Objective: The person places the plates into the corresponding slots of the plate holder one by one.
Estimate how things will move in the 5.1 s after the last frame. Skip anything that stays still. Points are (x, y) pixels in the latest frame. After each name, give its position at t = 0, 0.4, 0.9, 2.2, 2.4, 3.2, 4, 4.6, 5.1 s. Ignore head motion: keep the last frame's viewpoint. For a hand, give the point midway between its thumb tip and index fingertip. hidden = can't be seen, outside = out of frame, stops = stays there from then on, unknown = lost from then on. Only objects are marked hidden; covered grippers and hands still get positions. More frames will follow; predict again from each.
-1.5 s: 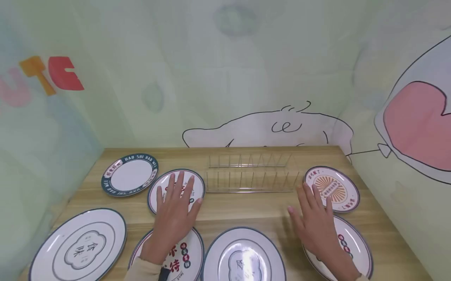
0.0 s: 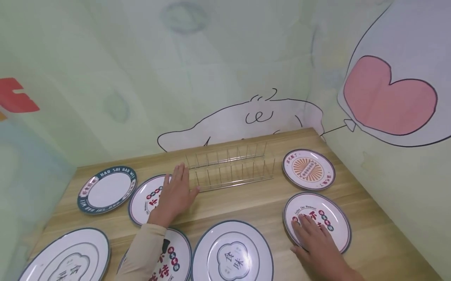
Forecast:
small white plate with red characters: (317, 223) (317, 223) (317, 223) (318, 219) (314, 214) (267, 192) (208, 174) (195, 161) (192, 160)
right hand: (280, 234) (281, 232) (280, 229) (288, 220) (290, 217) (264, 188) (207, 167) (186, 155) (181, 154)

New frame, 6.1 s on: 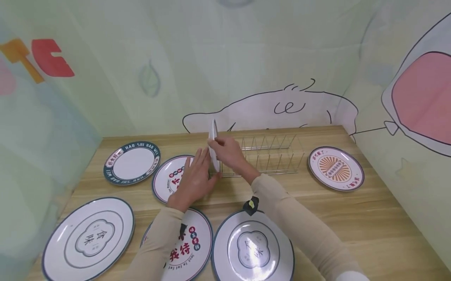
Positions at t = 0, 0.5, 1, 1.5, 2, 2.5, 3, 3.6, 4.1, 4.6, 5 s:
large blue-rimmed plate with flower outline: (252, 249) (252, 249) (252, 249) (252, 249) (252, 249) (252, 249) (253, 247) (253, 243) (252, 226) (250, 192) (247, 183)
right hand: (201, 141) (198, 143) (230, 138) (296, 158) (265, 220) (259, 263) (256, 257) (257, 248) (257, 237) (249, 218) (240, 208)

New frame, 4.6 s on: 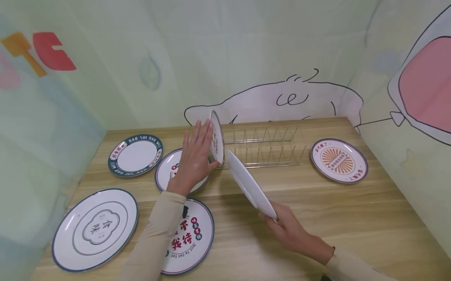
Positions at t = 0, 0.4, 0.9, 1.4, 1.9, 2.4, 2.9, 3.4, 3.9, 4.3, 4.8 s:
large blue-rimmed plate with flower outline: (251, 185) (248, 176) (241, 171) (238, 161) (236, 151) (232, 141) (232, 137) (231, 135) (229, 133) stops
right hand: (250, 210) (241, 200) (236, 189) (232, 177) (230, 163) (222, 151) (222, 147) (222, 143) (220, 141) (217, 141) (216, 141)

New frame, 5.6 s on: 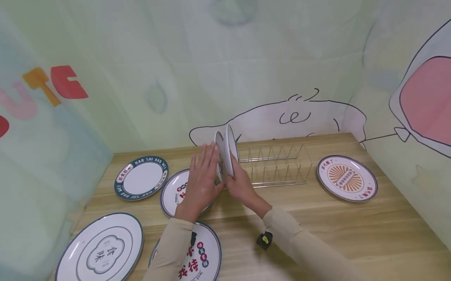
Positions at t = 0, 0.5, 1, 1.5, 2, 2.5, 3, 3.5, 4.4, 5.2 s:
right hand: (220, 160) (219, 162) (228, 175) (251, 185) (271, 188) (289, 187) (300, 188) (306, 188) (314, 191) (315, 185)

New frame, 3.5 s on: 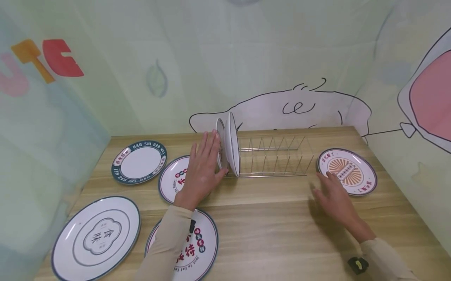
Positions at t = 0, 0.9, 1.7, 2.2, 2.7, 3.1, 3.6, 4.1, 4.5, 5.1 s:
small plate with orange sunburst: (347, 172) (347, 172) (347, 172) (347, 172) (347, 172) (347, 172) (347, 170) (350, 168) (350, 168) (354, 166)
right hand: (306, 181) (313, 184) (314, 178) (315, 176) (316, 175) (316, 174) (316, 173) (321, 168) (326, 172) (333, 166)

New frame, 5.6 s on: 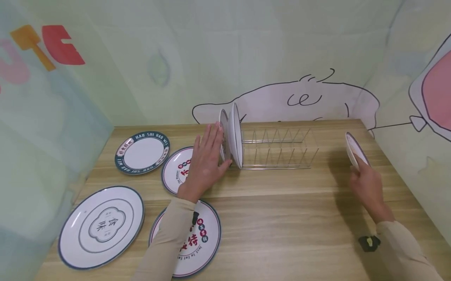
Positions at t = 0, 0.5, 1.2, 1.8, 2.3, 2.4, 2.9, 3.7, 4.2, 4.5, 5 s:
small plate with orange sunburst: (357, 155) (352, 157) (345, 163) (331, 170) (328, 172) (326, 174) (307, 174) (289, 176) (279, 176) (275, 177) (269, 176)
right hand: (344, 159) (344, 164) (334, 173) (323, 180) (319, 182) (317, 182) (299, 184) (280, 185) (271, 186) (267, 185) (262, 184)

